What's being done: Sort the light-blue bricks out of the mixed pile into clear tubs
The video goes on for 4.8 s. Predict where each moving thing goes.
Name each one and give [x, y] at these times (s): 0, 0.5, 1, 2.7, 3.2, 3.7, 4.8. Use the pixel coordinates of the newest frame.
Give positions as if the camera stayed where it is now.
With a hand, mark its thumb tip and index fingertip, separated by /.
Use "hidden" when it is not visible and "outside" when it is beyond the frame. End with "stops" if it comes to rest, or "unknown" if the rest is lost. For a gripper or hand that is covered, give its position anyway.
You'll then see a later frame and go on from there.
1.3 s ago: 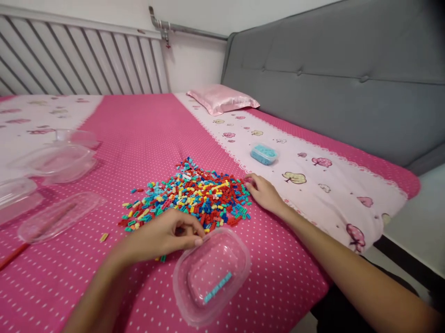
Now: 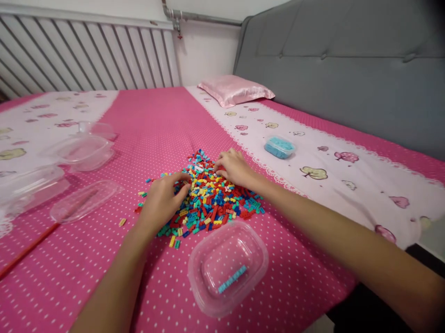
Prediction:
clear plastic tub with a row of light-blue bricks: [228, 266] [228, 266] [228, 266] [241, 284] [240, 285] [239, 284] [236, 270]
small light-blue brick: hidden hidden [245, 214] hidden hidden hidden [256, 270]
left hand: [191, 184]/[193, 181] [189, 183]/[192, 180] [198, 185]/[201, 182] [207, 253]/[193, 261] [208, 256]/[194, 259] [210, 259]/[193, 268] [198, 185]/[194, 184]
right hand: [217, 173]/[215, 173] [221, 172]/[219, 173] [244, 204]/[242, 211] [257, 258]/[266, 272] unknown

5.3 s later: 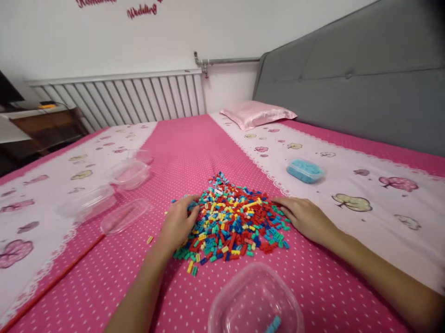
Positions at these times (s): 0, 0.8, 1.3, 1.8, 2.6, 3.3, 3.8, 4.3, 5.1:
clear plastic tub with a row of light-blue bricks: [256, 307] [256, 307] [256, 307] [256, 307] [256, 307] [256, 307] outside outside outside
small light-blue brick: hidden hidden hidden [238, 227] [272, 270] [282, 286] hidden hidden hidden
left hand: [198, 205]/[201, 199] [181, 208]/[187, 202] [183, 209]/[188, 206] [242, 231]/[238, 226] [283, 279]/[272, 269] [278, 268]/[273, 275] unknown
right hand: [282, 206]/[270, 203] [283, 208]/[272, 204] [282, 207]/[272, 203] [282, 201]/[276, 194] [278, 271]/[279, 270] [295, 283]/[277, 251] outside/[261, 275] outside/[265, 287] outside/[261, 283]

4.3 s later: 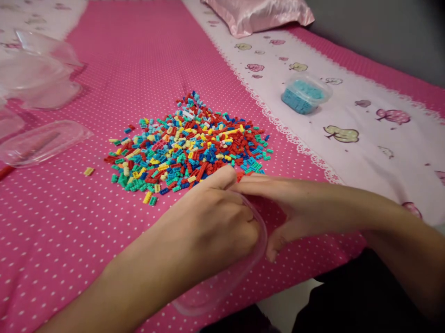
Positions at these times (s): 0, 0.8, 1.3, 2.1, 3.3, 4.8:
clear plastic tub with a row of light-blue bricks: [224, 268] [221, 259] [221, 264] [220, 252] [215, 252] [222, 266]
right hand: [261, 263]/[224, 214] [261, 255]/[221, 210] [259, 256]/[229, 216] [269, 259]/[221, 196] [273, 254]/[217, 204] [268, 300]/[202, 201]

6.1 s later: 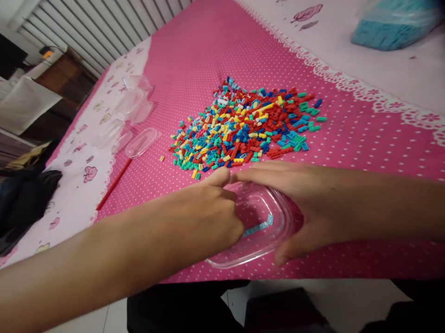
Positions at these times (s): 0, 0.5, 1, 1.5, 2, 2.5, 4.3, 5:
left hand: [215, 225]/[204, 236] [212, 223]/[207, 235] [214, 230]/[208, 233] [222, 221]/[217, 232] [224, 225]/[223, 239] [220, 221]/[220, 232] [231, 224]/[227, 230] [229, 229]/[223, 238]
right hand: [274, 258]/[221, 181] [274, 263]/[221, 180] [272, 260]/[225, 178] [273, 261]/[223, 186] [271, 263]/[222, 186] [272, 262]/[223, 183] [272, 251]/[225, 189] [272, 253]/[222, 188]

